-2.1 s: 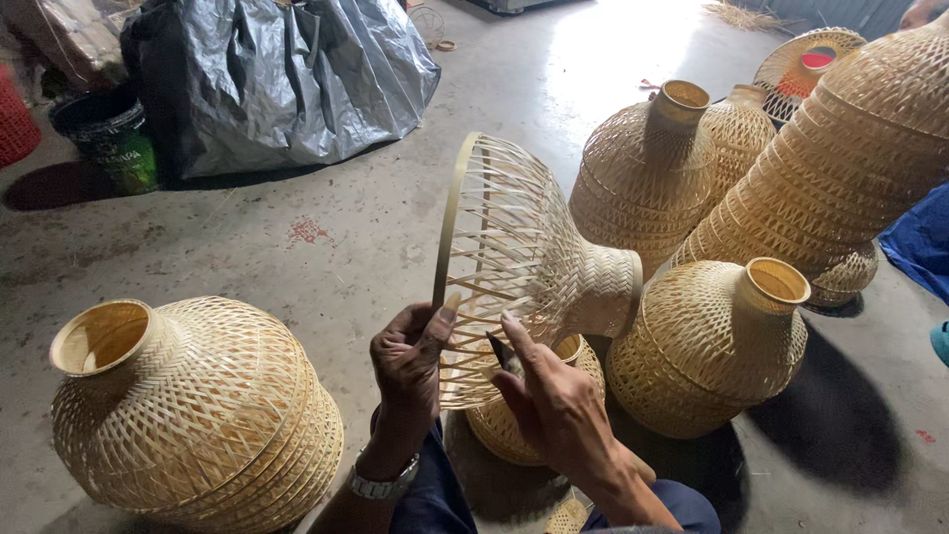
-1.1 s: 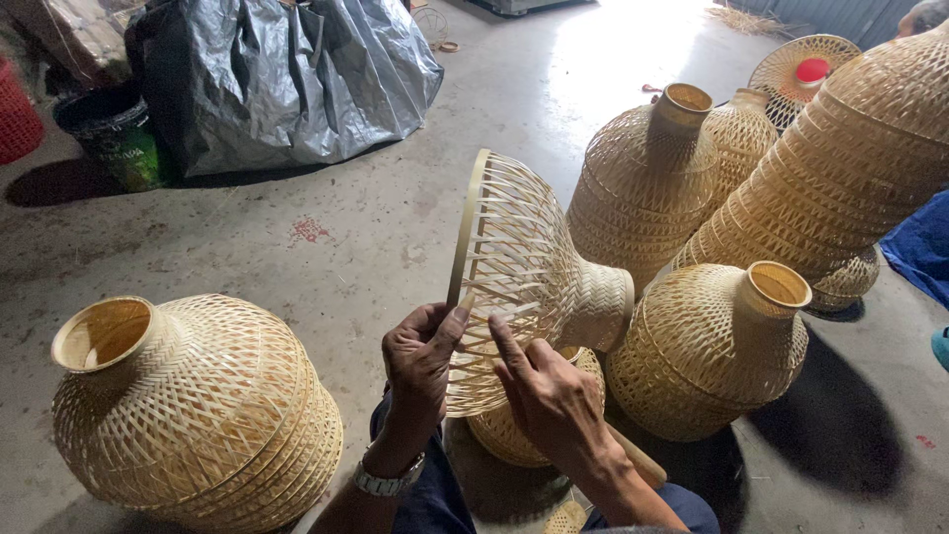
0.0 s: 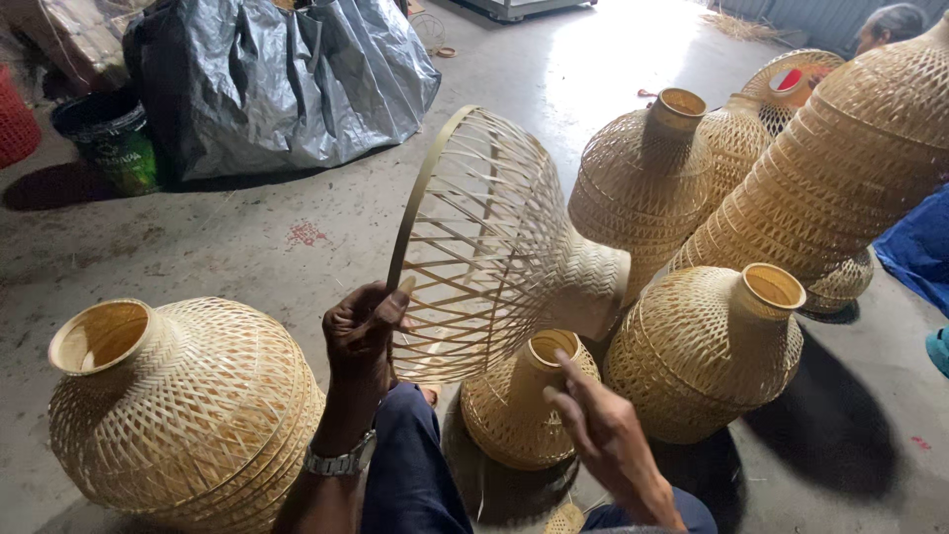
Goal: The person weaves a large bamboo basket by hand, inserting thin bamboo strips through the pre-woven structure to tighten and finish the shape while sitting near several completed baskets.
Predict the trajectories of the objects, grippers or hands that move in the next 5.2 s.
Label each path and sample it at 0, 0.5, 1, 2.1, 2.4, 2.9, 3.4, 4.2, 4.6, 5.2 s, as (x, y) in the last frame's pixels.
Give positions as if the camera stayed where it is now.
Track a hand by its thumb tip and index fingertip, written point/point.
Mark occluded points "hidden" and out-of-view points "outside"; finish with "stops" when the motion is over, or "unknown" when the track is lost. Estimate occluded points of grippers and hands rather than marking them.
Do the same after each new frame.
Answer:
open-weave bell-shaped bamboo basket: (504, 252) (514, 261) (517, 282) (538, 294) (545, 299) (546, 301) (549, 295) (536, 288) (535, 298) (529, 300)
wooden-handled knife: (620, 421) (636, 421) (634, 402) (659, 394) (661, 397) (659, 396) (655, 396) (671, 383) (669, 384) (663, 388)
left hand: (402, 297)/(402, 287) (404, 302)/(409, 296) (412, 297)/(407, 272) (497, 358)/(485, 319) (492, 364)/(489, 333) (495, 371)/(494, 341) (491, 365)/(489, 340) (430, 323)/(420, 274) (432, 332)/(427, 299) (424, 330)/(411, 286)
right hand: (554, 402)/(553, 354) (615, 333)/(621, 313) (612, 345)/(614, 338) (627, 366)/(634, 361) (629, 370)/(639, 364) (627, 372)/(635, 364) (625, 370)/(637, 360) (640, 355)/(650, 351) (636, 360)/(646, 354) (629, 365)/(635, 358)

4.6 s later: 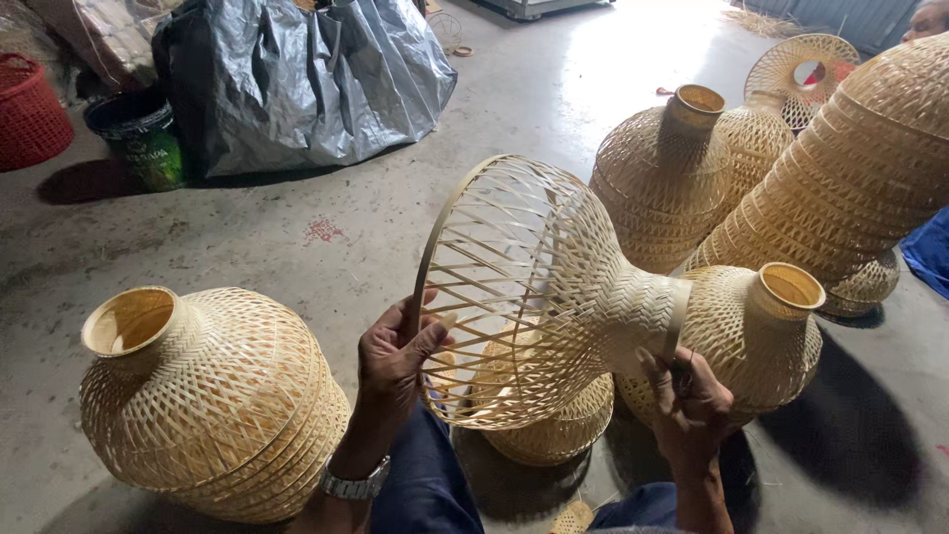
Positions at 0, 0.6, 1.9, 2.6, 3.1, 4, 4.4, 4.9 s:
open-weave bell-shaped bamboo basket: (546, 294) (539, 295) (543, 299) (549, 300) (550, 298) (543, 276) (529, 259) (529, 265)
wooden-handled knife: (681, 381) (675, 385) (675, 405) (675, 409) (671, 418) (648, 418) (635, 417) (630, 416)
left hand: (442, 325)/(438, 293) (435, 323)/(422, 280) (426, 319)/(428, 299) (432, 327)/(433, 305) (434, 324)/(438, 311) (404, 317)/(409, 293) (403, 314)/(404, 290) (404, 315)/(410, 299)
right hand: (648, 357)/(657, 351) (640, 362)/(646, 355) (644, 377)/(652, 365) (646, 383)/(653, 371) (647, 392)/(660, 379) (668, 391)/(678, 361) (541, 359)/(562, 300) (531, 353)/(528, 305)

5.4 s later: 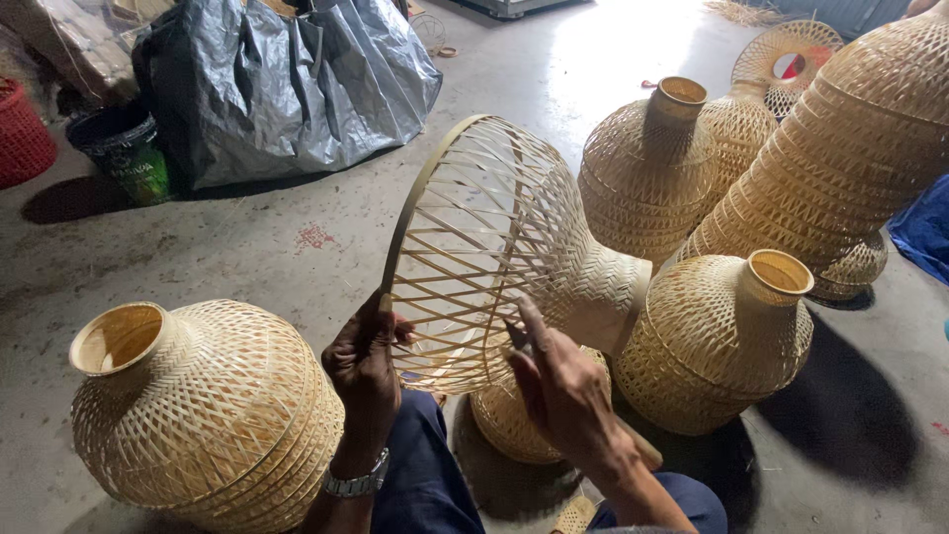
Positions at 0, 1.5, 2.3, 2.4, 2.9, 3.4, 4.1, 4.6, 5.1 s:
open-weave bell-shaped bamboo basket: (510, 258) (485, 226) (490, 221) (489, 221) (492, 241) (531, 249) (545, 253) (484, 226) (475, 224)
wooden-handled knife: (593, 403) (543, 397) (539, 360) (539, 360) hidden hidden hidden hidden (550, 407)
left hand: (386, 316)/(391, 298) (333, 296)/(341, 284) (331, 309)/(338, 284) (334, 311)/(341, 288) (339, 310)/(351, 303) (368, 307)/(374, 292) (418, 298)/(420, 281) (345, 279)/(353, 269) (314, 278)/(320, 260)
right hand: (509, 362)/(518, 306) (514, 391)/(527, 330) (516, 347)/(542, 294) (516, 345)/(538, 294) (525, 350)/(530, 311) (557, 364)/(572, 333) (589, 351)/(602, 319) (517, 418)/(515, 380) (531, 402)/(544, 350)

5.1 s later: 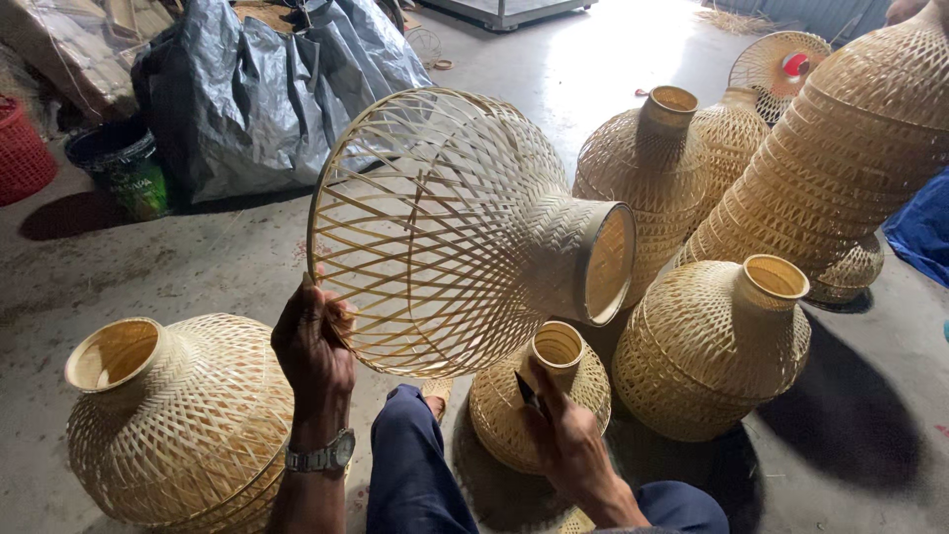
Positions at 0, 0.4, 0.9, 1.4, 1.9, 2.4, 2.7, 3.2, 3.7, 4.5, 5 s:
open-weave bell-shaped bamboo basket: (467, 234) (465, 232) (463, 236) (472, 249) (454, 263) (483, 277) (509, 283) (537, 289) (542, 290) (543, 297) (539, 303)
wooden-handled knife: (546, 415) (569, 398) (533, 368) (570, 367) (604, 366) (633, 365) (630, 377) (649, 379) (653, 393) stops
left hand: (309, 292)/(315, 274) (308, 296)/(312, 277) (312, 299)/(322, 286) (336, 307)/(340, 298) (347, 299)/(352, 284) (357, 322)/(361, 302) (385, 331)/(388, 310) (420, 327)/(428, 312) (433, 331)/(433, 321) (440, 320)/(441, 305) (443, 317)/(442, 303)
right hand: (526, 411)/(539, 358) (509, 358)/(530, 304) (498, 348)/(510, 291) (507, 337)/(511, 300) (537, 349)/(540, 314) (613, 343)/(604, 327) (600, 350)/(598, 337) (630, 353)/(625, 348) (632, 366)/(631, 362) (633, 372)/(631, 366) (630, 377)/(629, 366)

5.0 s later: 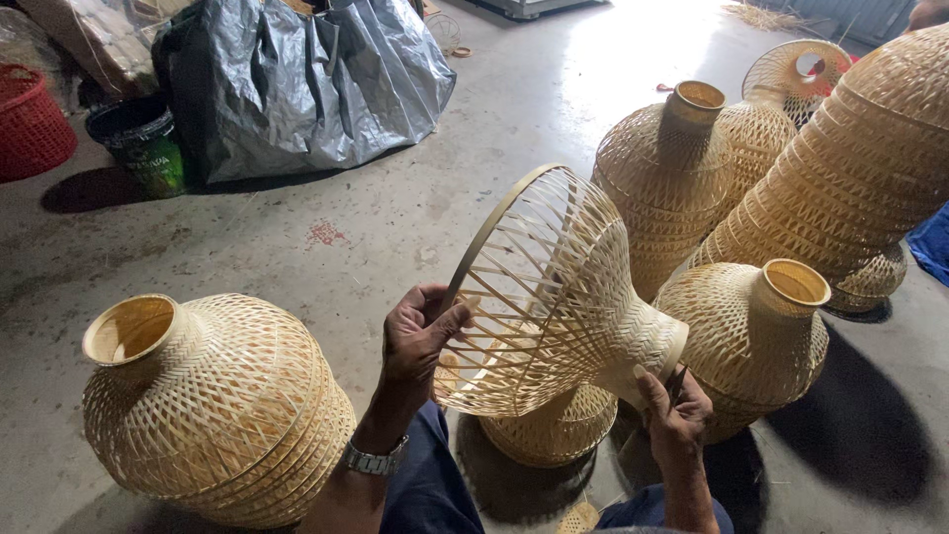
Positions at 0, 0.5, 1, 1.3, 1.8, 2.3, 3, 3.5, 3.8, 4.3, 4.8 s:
open-weave bell-shaped bamboo basket: (556, 297) (551, 296) (550, 293) (556, 292) (557, 278) (547, 259) (533, 246) (531, 246) (532, 251) (522, 244) (532, 267)
wooden-handled knife: (669, 398) (664, 396) (663, 396) (666, 402) hidden hidden (611, 418) (615, 428) (633, 436) (658, 446) (624, 407)
left hand: (461, 306)/(459, 293) (457, 310)/(451, 296) (463, 308)/(453, 292) (451, 298)/(455, 289) (449, 312)/(449, 292) (457, 318)/(450, 303) (457, 329)/(449, 312) (458, 330)/(450, 312) (445, 324)/(437, 306) (411, 309)/(404, 289) (401, 310)/(404, 293)
right hand: (644, 375)/(643, 364) (637, 372)/(636, 365) (635, 372)/(634, 360) (640, 377)/(643, 361) (659, 371)/(669, 350) (603, 375)/(610, 327) (535, 360)/(564, 293) (529, 352)/(538, 301) (551, 339)/(560, 299) (684, 360)/(689, 330) (690, 361)/(704, 316)

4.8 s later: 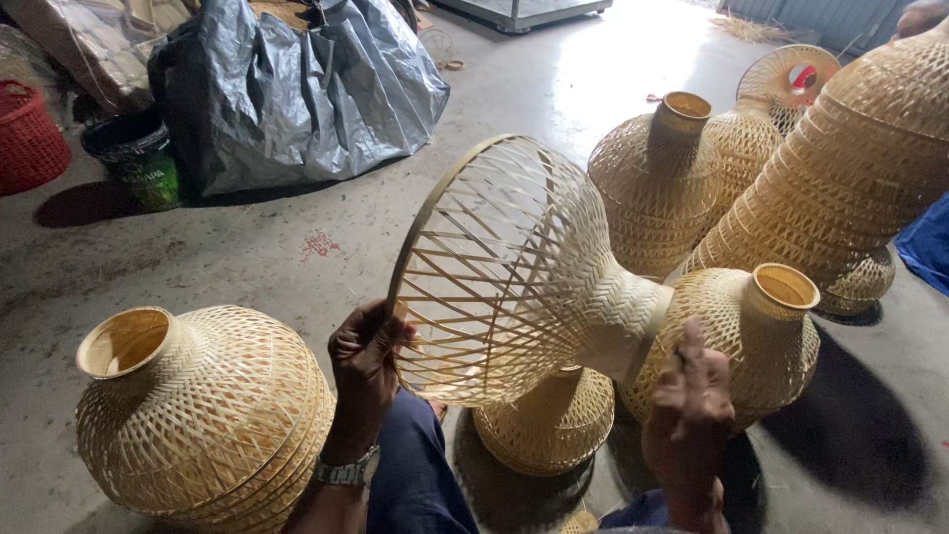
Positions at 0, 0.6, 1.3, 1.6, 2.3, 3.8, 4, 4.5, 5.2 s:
open-weave bell-shaped bamboo basket: (522, 276) (485, 262) (477, 260) (474, 268) (462, 279) (400, 403) (403, 403) (396, 410) (395, 414)
wooden-handled knife: (616, 413) (569, 362) hidden hidden (540, 343) (551, 515) outside (605, 401) (589, 393)
left hand: (393, 321)/(396, 304) (357, 334)/(350, 315) (362, 344)/(351, 321) (361, 340)/(357, 319) (357, 338)/(356, 321) (373, 250)/(383, 246) (378, 255)/(388, 252) (393, 252)/(399, 255) (395, 257)/(401, 258)
right hand: (678, 366)/(691, 321) (540, 347)/(564, 297) (528, 330)/(540, 282) (527, 329)/(534, 283) (518, 325)/(534, 281) (521, 516)/(511, 455) (549, 519)/(525, 455) (506, 427)/(479, 371) (490, 437)/(458, 380)

